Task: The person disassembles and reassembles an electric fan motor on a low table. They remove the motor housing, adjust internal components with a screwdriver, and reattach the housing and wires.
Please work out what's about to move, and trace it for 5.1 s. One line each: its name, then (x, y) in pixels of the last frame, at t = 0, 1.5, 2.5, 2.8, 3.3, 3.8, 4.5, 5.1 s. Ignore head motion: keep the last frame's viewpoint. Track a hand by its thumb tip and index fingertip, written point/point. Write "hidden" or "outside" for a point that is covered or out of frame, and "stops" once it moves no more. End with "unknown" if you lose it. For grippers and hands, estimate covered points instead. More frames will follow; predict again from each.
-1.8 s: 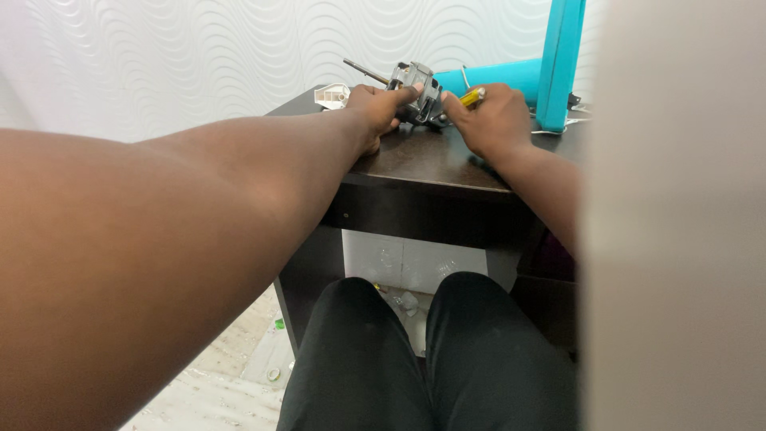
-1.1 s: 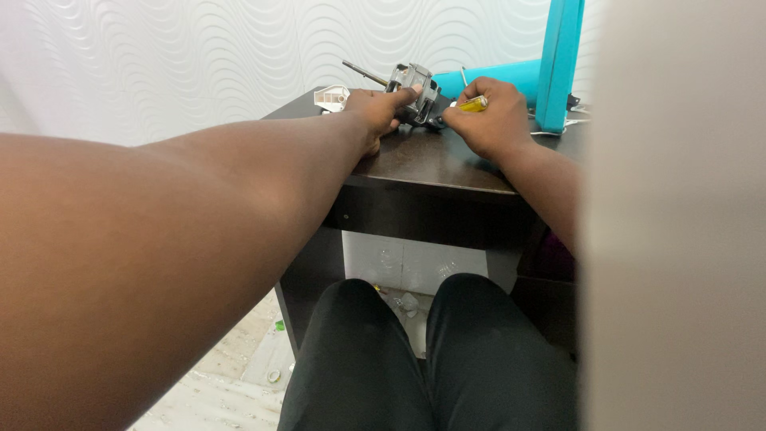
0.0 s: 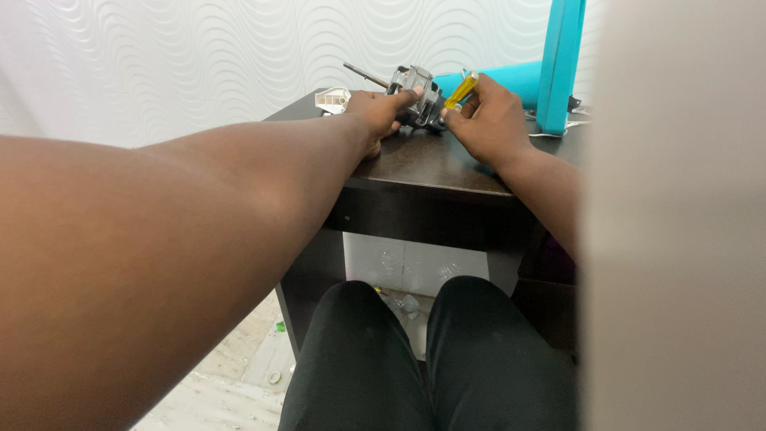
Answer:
yellow-handled screwdriver: (458, 95) (460, 97) (469, 107) (471, 108) (463, 112) (464, 97) (470, 105) (465, 108)

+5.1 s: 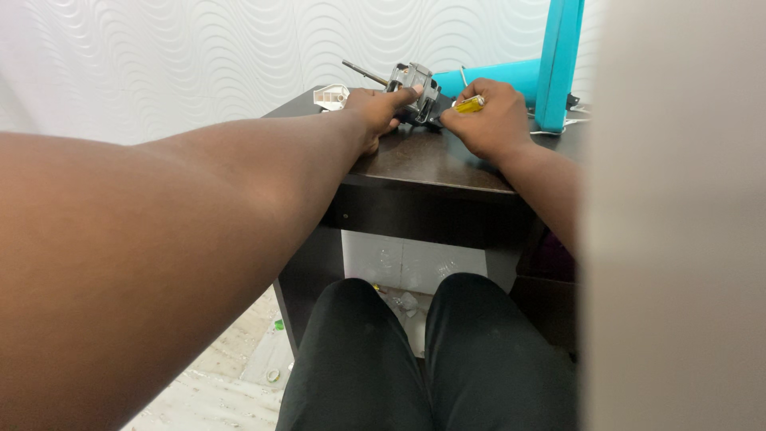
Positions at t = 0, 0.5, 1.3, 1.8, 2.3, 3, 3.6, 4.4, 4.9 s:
right hand: (446, 112)/(463, 108) (444, 97)/(471, 124) (446, 114)/(464, 111) stops

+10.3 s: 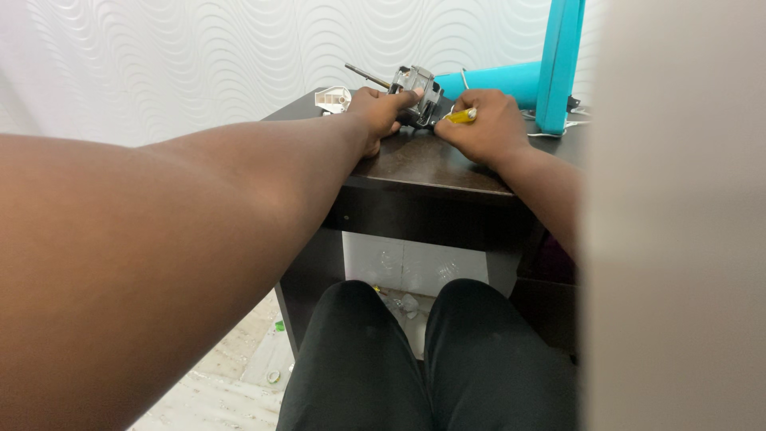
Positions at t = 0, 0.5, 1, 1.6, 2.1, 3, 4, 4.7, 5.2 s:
yellow-handled screwdriver: (461, 116) (457, 116) (464, 107) (497, 90) (486, 103) (465, 111) stops
left hand: (422, 90)/(405, 107) (421, 90)/(397, 104) (421, 89)/(391, 100) (413, 89)/(400, 103) (409, 91)/(402, 106) (406, 91)/(400, 105) (408, 95)/(402, 104) (403, 83)/(396, 102) (402, 79)/(398, 100)
right hand: (440, 125)/(457, 121) (440, 127)/(455, 118) (439, 109)/(474, 117) (488, 73)/(475, 95) (469, 106)/(464, 104) (430, 118)/(458, 107) (427, 130)/(455, 110) (427, 135)/(456, 108) (426, 143)/(457, 106)

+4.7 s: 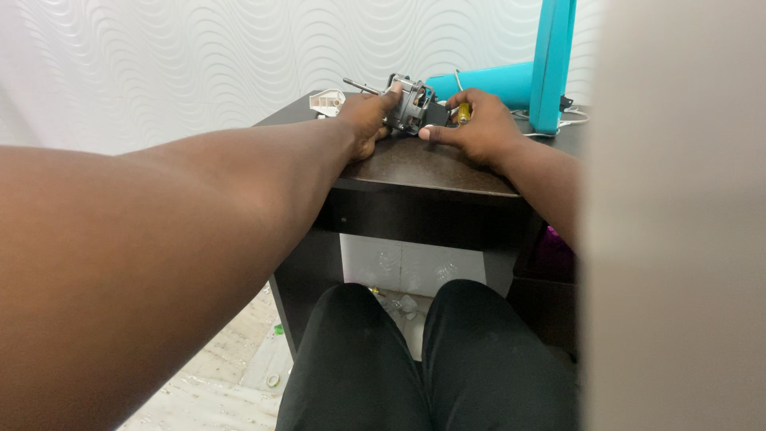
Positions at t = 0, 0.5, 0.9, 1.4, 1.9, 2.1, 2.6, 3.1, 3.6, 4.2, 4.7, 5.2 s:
yellow-handled screwdriver: (463, 111) (463, 110) (464, 110) (465, 111) (466, 110) (465, 110) (463, 115) (477, 104) (487, 98) (477, 104) (482, 100) (472, 105)
left hand: (399, 85)/(392, 104) (398, 82)/(394, 102) (401, 80)/(392, 99) (396, 86)/(392, 96) (396, 88)/(384, 103) (393, 86)/(388, 99) (399, 87)/(377, 107) (386, 93)/(387, 96) (388, 107)/(384, 104) (399, 79)/(405, 92) (396, 80)/(405, 94) (399, 87)/(404, 98)
right hand: (423, 136)/(452, 110) (422, 144)/(453, 108) (422, 145)/(454, 107) (423, 146)/(456, 108) (424, 146)/(454, 107) (425, 147)/(455, 109) (428, 152)/(456, 109) (440, 126)/(469, 95) (448, 126)/(474, 84) (438, 128)/(464, 89) (440, 132)/(482, 80) (433, 135)/(463, 85)

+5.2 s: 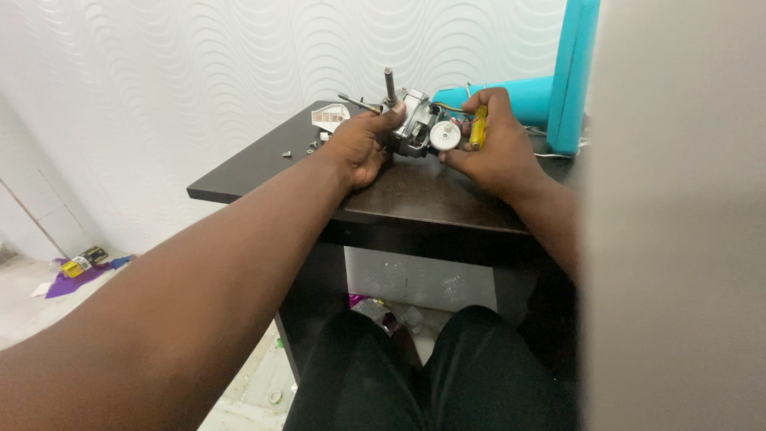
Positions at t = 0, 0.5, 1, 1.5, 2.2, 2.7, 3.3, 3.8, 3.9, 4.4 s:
metal fan motor: (414, 125) (414, 124) (407, 109) (375, 70) (366, 91) (374, 100) (381, 99) (378, 96) (377, 95) (372, 91)
yellow-handled screwdriver: (479, 125) (473, 128) (480, 119) (483, 116) (485, 114) (487, 112) (488, 110) (494, 106) (499, 103) (512, 105)
turquoise fan stand with base: (546, 99) (546, 99) (546, 99) (546, 99) (546, 99) (546, 99) (546, 99) (542, 84) stops
left hand: (402, 104)/(407, 114) (403, 107)/(403, 110) (401, 85)/(387, 92) (381, 54)/(353, 43) (384, 85)/(365, 62) (397, 93)/(376, 76) (403, 108)/(389, 90) (432, 110)/(424, 92) (442, 104)/(433, 85) (447, 125)/(434, 94)
right hand: (438, 155)/(469, 103) (437, 156)/(467, 108) (441, 130)/(469, 104) (443, 126)/(472, 104) (448, 126)/(473, 107) (449, 123)/(472, 104) (451, 123)/(473, 103) (457, 111)/(478, 99) (463, 108)/(486, 94) (476, 106)/(501, 98)

